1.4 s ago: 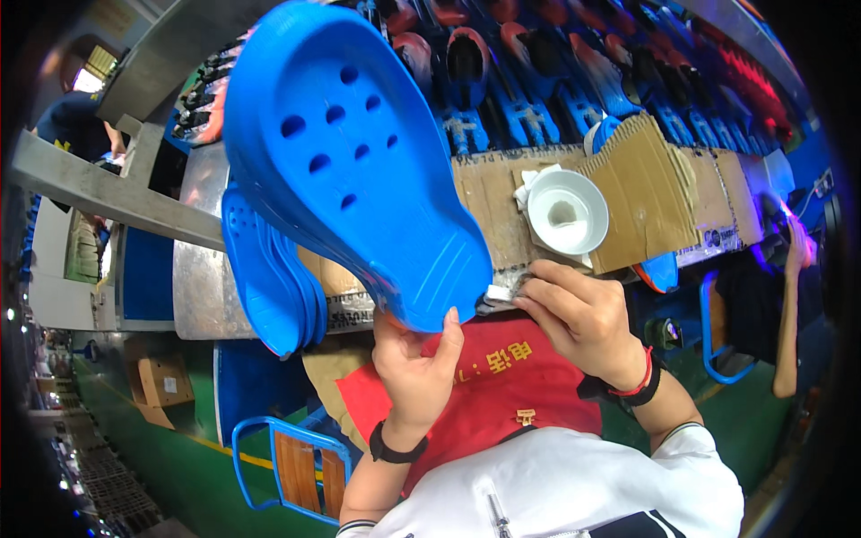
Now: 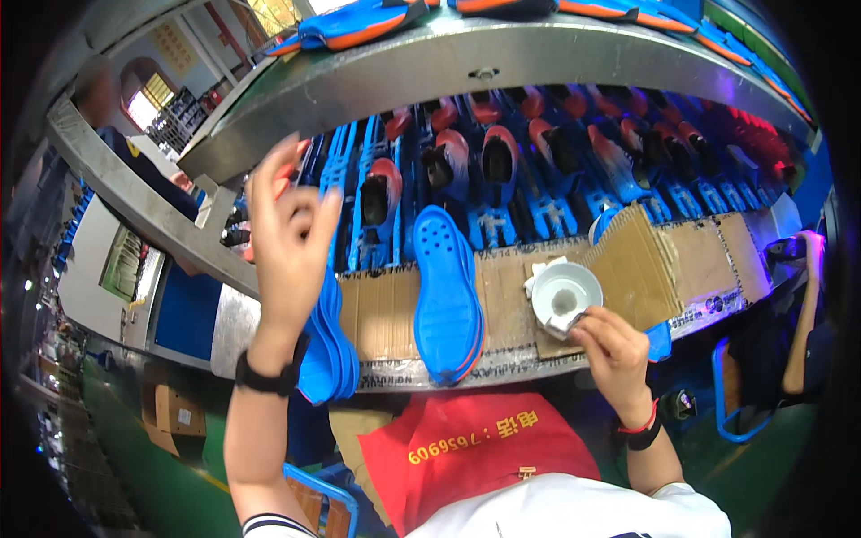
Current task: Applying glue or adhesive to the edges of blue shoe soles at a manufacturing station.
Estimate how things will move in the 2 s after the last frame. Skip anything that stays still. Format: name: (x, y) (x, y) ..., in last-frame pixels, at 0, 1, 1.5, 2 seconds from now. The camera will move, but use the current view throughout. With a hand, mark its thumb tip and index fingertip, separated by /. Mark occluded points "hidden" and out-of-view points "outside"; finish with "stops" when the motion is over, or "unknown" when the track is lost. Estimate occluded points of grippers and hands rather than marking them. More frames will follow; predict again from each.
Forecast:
blue shoe sole: (445, 293) (379, 308) (407, 276) (415, 266)
small white glue applicator: (565, 321) (556, 308) (505, 355) (498, 361)
left hand: (331, 191)/(296, 149) (408, 376)/(379, 340) (462, 363)/(423, 331) (463, 371)/(428, 339)
right hand: (582, 332)/(585, 325) (568, 306)/(570, 303) (526, 362)/(530, 352) (518, 366)/(521, 357)

